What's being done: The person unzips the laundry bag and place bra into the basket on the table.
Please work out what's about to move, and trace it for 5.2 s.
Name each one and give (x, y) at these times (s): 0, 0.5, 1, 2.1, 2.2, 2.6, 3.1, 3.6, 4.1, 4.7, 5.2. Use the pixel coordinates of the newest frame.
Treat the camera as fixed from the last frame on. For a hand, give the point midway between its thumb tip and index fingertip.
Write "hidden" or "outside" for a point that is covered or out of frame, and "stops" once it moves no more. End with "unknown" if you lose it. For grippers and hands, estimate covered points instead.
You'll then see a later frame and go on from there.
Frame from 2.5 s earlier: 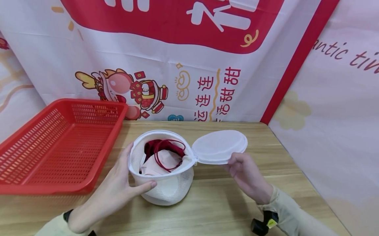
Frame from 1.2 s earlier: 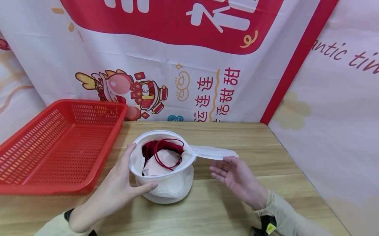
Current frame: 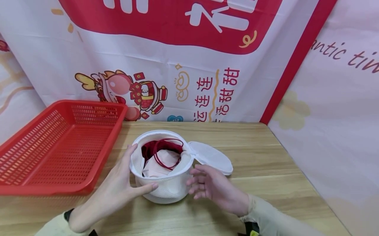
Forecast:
white mesh laundry bag: (163, 170) (163, 171) (163, 172) (164, 176) (164, 176) (164, 177) stops
dark red bra: (161, 147) (161, 147) (161, 147) (172, 151) (172, 152) (171, 152) (171, 152) stops
left hand: (144, 161) (145, 162) (151, 149) (167, 149) (166, 149) (163, 148) stops
right hand: (190, 170) (182, 170) (182, 170) (185, 178) stops

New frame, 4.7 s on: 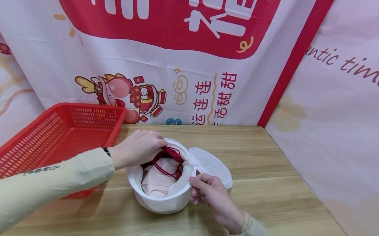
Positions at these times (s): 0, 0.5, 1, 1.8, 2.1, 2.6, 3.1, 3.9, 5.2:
dark red bra: (168, 155) (167, 155) (167, 155) (168, 154) (166, 152) (165, 151) (166, 150) (164, 146) (165, 142)
left hand: (163, 149) (162, 150) (163, 151) (163, 149) (164, 143) (164, 140) (165, 135) (160, 129) (159, 120)

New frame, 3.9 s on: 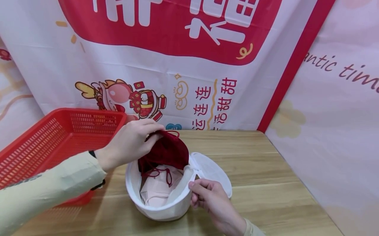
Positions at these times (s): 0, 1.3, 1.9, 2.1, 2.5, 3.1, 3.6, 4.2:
dark red bra: (165, 152) (168, 147) (168, 145) (169, 144) (173, 139) (174, 123) (170, 101) (129, 108)
left hand: (161, 134) (160, 126) (159, 121) (158, 118) (160, 111) (155, 91) (132, 65) (86, 74)

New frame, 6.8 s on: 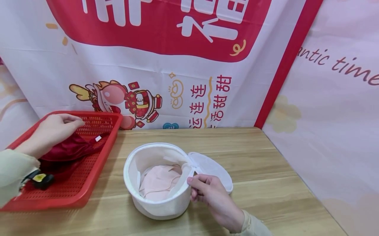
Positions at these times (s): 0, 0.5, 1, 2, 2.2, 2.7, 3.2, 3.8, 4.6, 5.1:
pale pink bra: (159, 183) (159, 183) (159, 183) (159, 183) (159, 183) (159, 183) (162, 184) (163, 184) (161, 182) (160, 175)
left hand: (81, 121) (117, 124) (147, 138) (160, 167) (156, 171) (156, 176) (159, 178) (160, 181) (161, 168) (156, 159)

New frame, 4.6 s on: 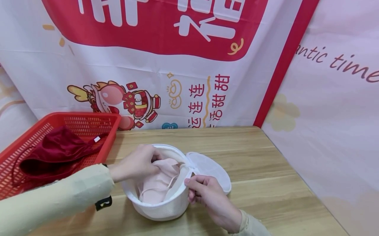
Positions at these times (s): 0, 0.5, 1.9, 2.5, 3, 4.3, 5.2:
pale pink bra: (159, 182) (158, 175) (154, 162) (153, 150) (144, 140) (120, 135) (106, 124)
left hand: (159, 168) (154, 159) (144, 141) (141, 131) (130, 121) (101, 122) (85, 111)

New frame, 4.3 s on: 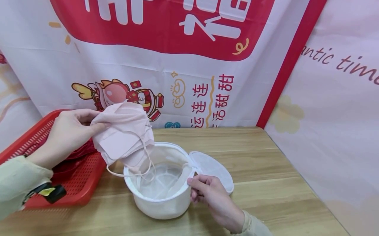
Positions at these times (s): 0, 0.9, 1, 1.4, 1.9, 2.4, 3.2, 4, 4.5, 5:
pale pink bra: (124, 134) (110, 122) (108, 119) (94, 112) (83, 118) (68, 122) (64, 133) (76, 147) (75, 152) (79, 159)
left hand: (105, 120) (90, 109) (86, 107) (72, 102) (58, 106) (42, 113) (39, 126) (55, 132) (55, 134) unknown

